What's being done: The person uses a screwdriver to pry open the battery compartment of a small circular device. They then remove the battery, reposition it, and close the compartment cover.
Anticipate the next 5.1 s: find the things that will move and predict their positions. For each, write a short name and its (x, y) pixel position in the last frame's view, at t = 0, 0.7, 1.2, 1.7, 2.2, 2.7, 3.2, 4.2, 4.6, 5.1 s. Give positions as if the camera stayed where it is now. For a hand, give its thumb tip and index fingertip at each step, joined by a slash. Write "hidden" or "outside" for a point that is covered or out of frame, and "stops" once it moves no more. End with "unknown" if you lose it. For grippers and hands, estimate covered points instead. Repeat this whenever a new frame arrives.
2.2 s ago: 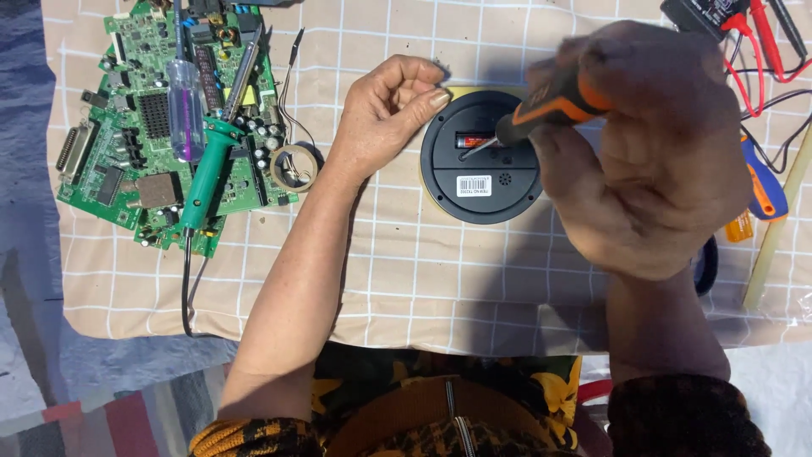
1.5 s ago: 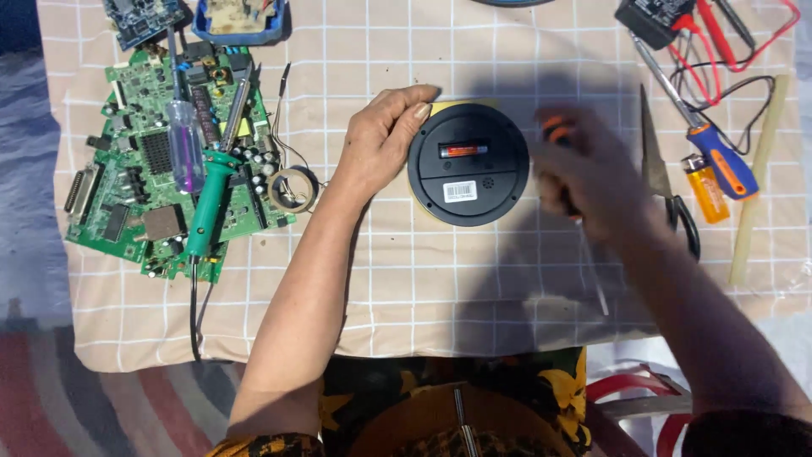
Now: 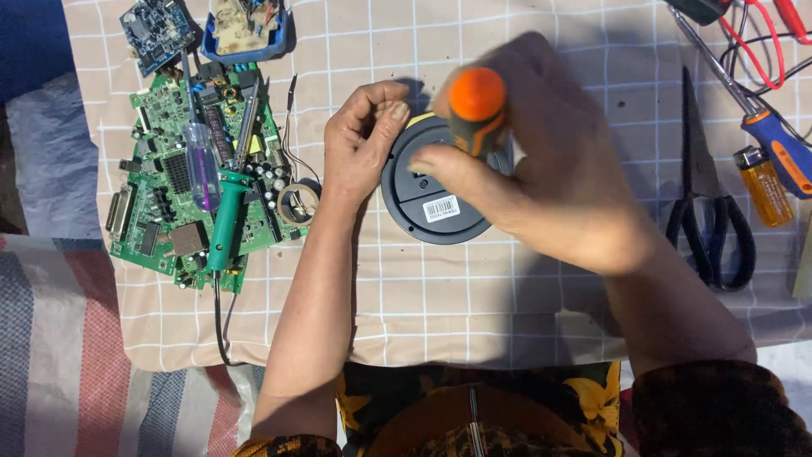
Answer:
orange and black screwdriver: (476, 124) (506, 90) (493, 91) (491, 117) (473, 137) (490, 136) (500, 127) (517, 137) (486, 114) (481, 132)
right hand: (422, 155)/(448, 103) (462, 137)/outside (460, 137)/(531, 3) (472, 127)/(511, 49) (471, 164)/(487, 120) (457, 162)/(469, 118) (478, 144)/(545, 82) (472, 183)/(491, 94) (495, 135)/(496, 57) (462, 156)/(493, 99)

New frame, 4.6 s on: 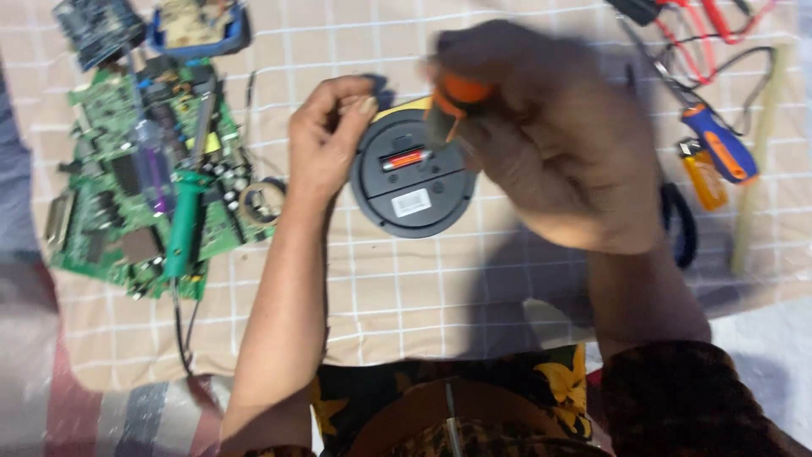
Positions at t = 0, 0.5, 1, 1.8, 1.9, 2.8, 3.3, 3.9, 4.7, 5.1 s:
orange and black screwdriver: (450, 114) (429, 134) (449, 135) (428, 141) (417, 151) (425, 142) (422, 153) (445, 131) (457, 125) (406, 163)
right hand: (460, 134)/(457, 57) (429, 156)/(456, 99) (423, 150)/(479, 83) (416, 168)/(427, 117) (442, 172)/(429, 120) (469, 154)/(426, 100) (417, 172)/(429, 122) (447, 142)/(498, 73) (441, 131)/(503, 15) (454, 124)/(444, 109)

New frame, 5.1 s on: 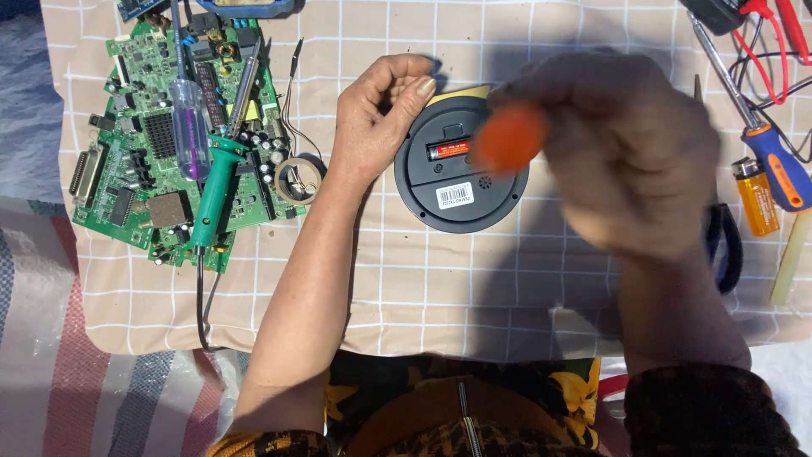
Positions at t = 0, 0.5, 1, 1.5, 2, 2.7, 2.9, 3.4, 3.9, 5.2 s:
round black and yellow clock: (461, 163) (473, 160) (472, 159) (481, 157) (485, 156) (491, 131) (463, 119) (443, 135) (447, 133) (450, 127)
orange and black screwdriver: (505, 142) (408, 286) (442, 249) (601, 189) (595, 140) (644, 182) (644, 182) (644, 182) (644, 182) (772, 72)
left hand: (433, 89)/(428, 68) (432, 84)/(412, 111) (442, 86)/(443, 75) (445, 80)/(449, 70) (444, 74)/(450, 70) (428, 58)/(452, 23) (366, 53)/(426, 14) (369, 68)/(402, 40) (386, 102)/(424, 35) (401, 88)/(422, 33)
right hand: (538, 109)/(537, 91) (393, 297)/(390, 282) (460, 277)/(443, 248) (594, 202)/(601, 166) (561, 146)/(573, 120) (552, 131)/(533, 111) (522, 102)/(524, 75) (495, 116)/(506, 115) (504, 123)/(510, 107) (691, 100)/(707, 56)

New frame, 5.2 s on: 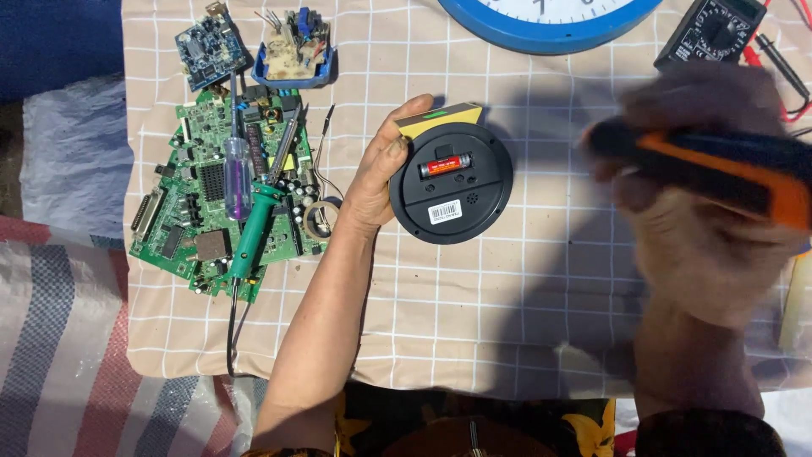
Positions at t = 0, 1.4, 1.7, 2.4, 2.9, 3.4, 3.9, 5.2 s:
orange and black screwdriver: (660, 155) (533, 153) (530, 160) (512, 163) (545, 159) (545, 177) stops
right hand: (635, 165)/(642, 132) (509, 184)/(527, 162) (506, 188)/(523, 167) (537, 170)/(626, 100) (599, 160)/(649, 133) (567, 189)/(648, 165) (581, 207)/(631, 135) (585, 192)/(627, 142)

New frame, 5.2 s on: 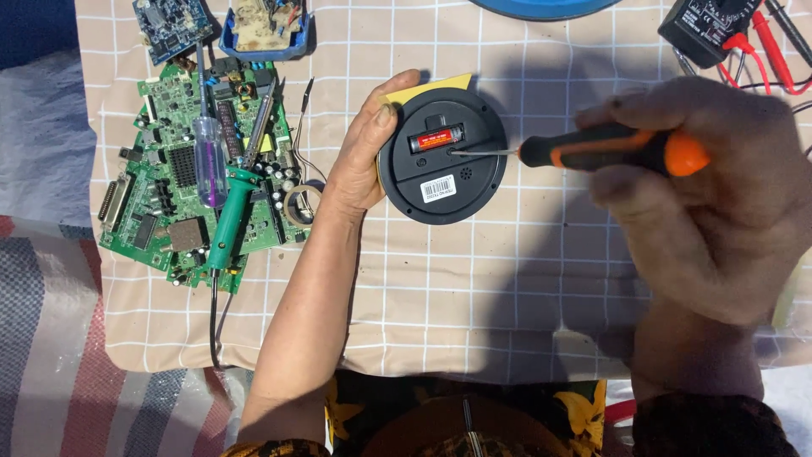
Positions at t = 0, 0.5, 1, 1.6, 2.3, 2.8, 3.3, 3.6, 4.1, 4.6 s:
orange and black screwdriver: (568, 151) (562, 136) (568, 151) (547, 152) (545, 158) (541, 163) (550, 153) (551, 151) (559, 138) (658, 196)
right hand: (602, 172)/(655, 113) (632, 157)/(651, 92) (564, 182)/(649, 131) (593, 173)/(628, 131) (593, 199)/(663, 145) (593, 189)/(640, 173) (569, 196)/(656, 159) (617, 184)/(665, 133) (614, 155)/(675, 107) (634, 175)/(660, 136)

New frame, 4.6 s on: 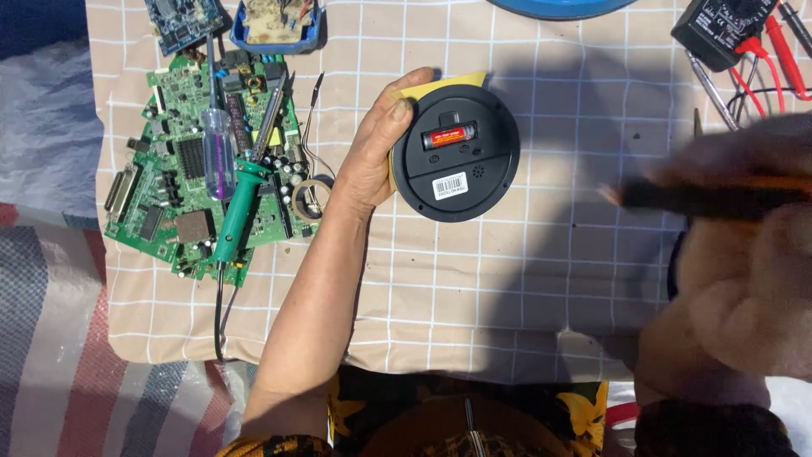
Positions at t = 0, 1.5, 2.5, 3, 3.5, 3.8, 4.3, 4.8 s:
round black and yellow clock: (454, 150) (454, 151) (453, 149) (460, 145) (466, 145) (438, 150) (439, 158) (499, 120)
orange and black screwdriver: (672, 196) hidden hidden (526, 140) (718, 115) (626, 196) (660, 185) hidden
left hand: (409, 110)/(428, 73) (414, 111)/(433, 78) (413, 111)/(432, 77) (411, 102)/(433, 69) (417, 106)/(438, 67) (379, 109)/(407, 70) (393, 124)/(408, 75) (451, 74)/(452, 32)
right hand: (648, 174)/(677, 135) (477, 155)/(479, 151) (479, 156)/(481, 150) (502, 137)/(497, 117) outside/(796, 103) (612, 235)/(622, 211) (636, 235)/(638, 203) (562, 133)/(570, 129)

